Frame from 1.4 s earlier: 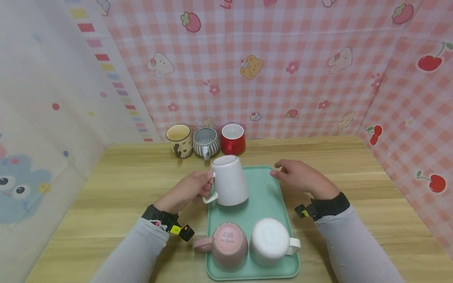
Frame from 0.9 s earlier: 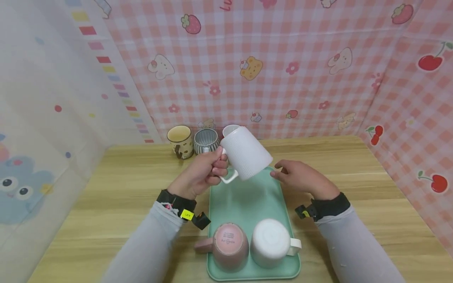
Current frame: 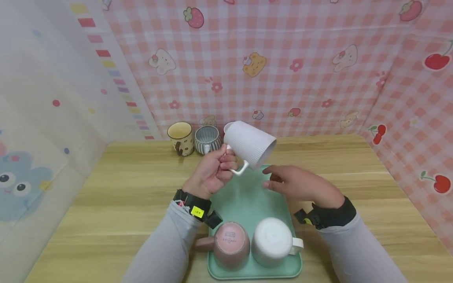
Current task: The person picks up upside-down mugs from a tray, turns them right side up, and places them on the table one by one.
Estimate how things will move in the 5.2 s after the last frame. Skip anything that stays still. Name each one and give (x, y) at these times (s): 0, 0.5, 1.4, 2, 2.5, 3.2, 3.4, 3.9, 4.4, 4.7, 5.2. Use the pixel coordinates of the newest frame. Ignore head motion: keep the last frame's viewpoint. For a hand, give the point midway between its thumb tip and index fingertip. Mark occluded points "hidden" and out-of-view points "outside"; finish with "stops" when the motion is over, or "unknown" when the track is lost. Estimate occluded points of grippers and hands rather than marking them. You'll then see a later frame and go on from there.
white ribbed ceramic mug: (250, 144) (253, 141) (253, 128) (256, 132) (255, 133) (264, 127) (268, 126) (266, 129) (260, 133) stops
left hand: (225, 148) (229, 149) (246, 155) (255, 162) (258, 164) (232, 165) (224, 169) (219, 174) stops
right hand: (260, 178) (252, 176) (262, 159) (261, 158) (262, 158) (268, 150) (268, 147) (264, 142) (258, 144) stops

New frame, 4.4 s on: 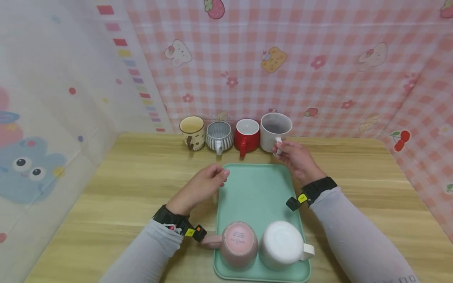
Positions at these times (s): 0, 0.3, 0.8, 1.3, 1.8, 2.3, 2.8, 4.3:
right hand: (272, 143) (271, 144) (271, 146) (278, 146) (291, 170) (302, 230) (303, 247) (297, 239)

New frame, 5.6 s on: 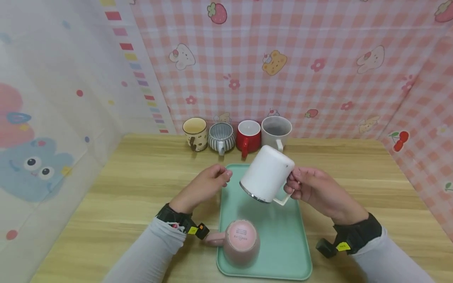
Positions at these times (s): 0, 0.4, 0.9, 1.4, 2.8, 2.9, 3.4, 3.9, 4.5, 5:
white mug with steel interior: (267, 174) (259, 157) (259, 150) (254, 149) (261, 141) (261, 142) (263, 143) (277, 125) (312, 123) (307, 131)
left hand: (230, 173) (230, 173) (234, 177) (245, 180) (255, 158) (255, 158) (257, 158) (271, 136) (309, 131) (308, 137)
right hand: (290, 177) (277, 160) (276, 155) (271, 157) (259, 165) (258, 166) (258, 169) (270, 185) (278, 204) (285, 209)

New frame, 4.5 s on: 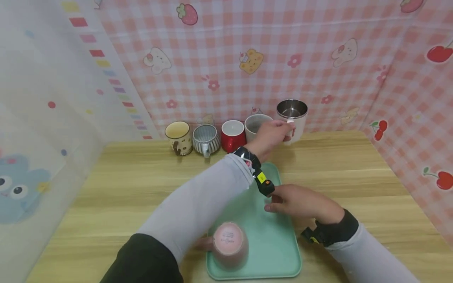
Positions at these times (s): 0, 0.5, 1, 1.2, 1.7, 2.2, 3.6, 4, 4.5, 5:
white mug with steel interior: (292, 119) (289, 128) (286, 133) stops
left hand: (290, 128) (291, 134) (288, 139) (286, 139) (287, 141) (286, 150) (211, 193) (214, 217) (211, 237) (212, 236)
right hand: (264, 203) (271, 208) (281, 200) (283, 198) (282, 198) (282, 198) (282, 194) (282, 194) stops

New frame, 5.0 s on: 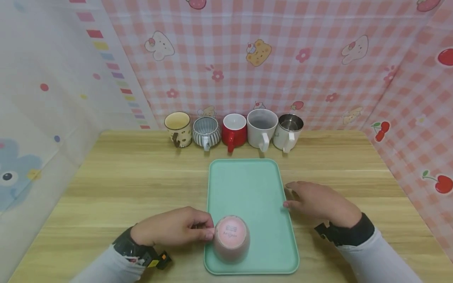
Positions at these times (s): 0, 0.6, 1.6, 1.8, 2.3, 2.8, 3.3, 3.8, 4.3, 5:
pink mug: (231, 238) (233, 234) (242, 210) (245, 196) (255, 159) (258, 144) (255, 147) (261, 155) stops
left hand: (212, 232) (213, 229) (217, 205) (221, 196) (231, 166) (237, 158) (237, 163) (245, 168) (253, 170) (256, 178)
right hand: (280, 194) (280, 194) (280, 194) (280, 194) (280, 195) (279, 192) (258, 180) (261, 178) (265, 177) (265, 178)

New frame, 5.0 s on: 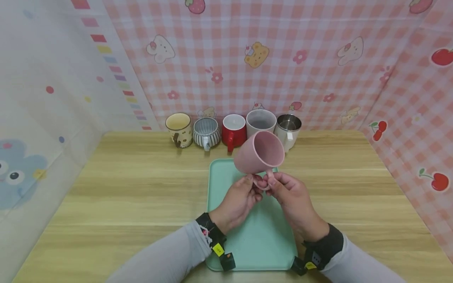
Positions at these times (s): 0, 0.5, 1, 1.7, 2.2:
pink mug: (260, 153) (260, 154) (283, 139) (330, 118) (323, 127)
left hand: (255, 177) (257, 179) (241, 171) (213, 171) (210, 173)
right hand: (263, 177) (264, 176) (285, 162) (322, 137) (317, 139)

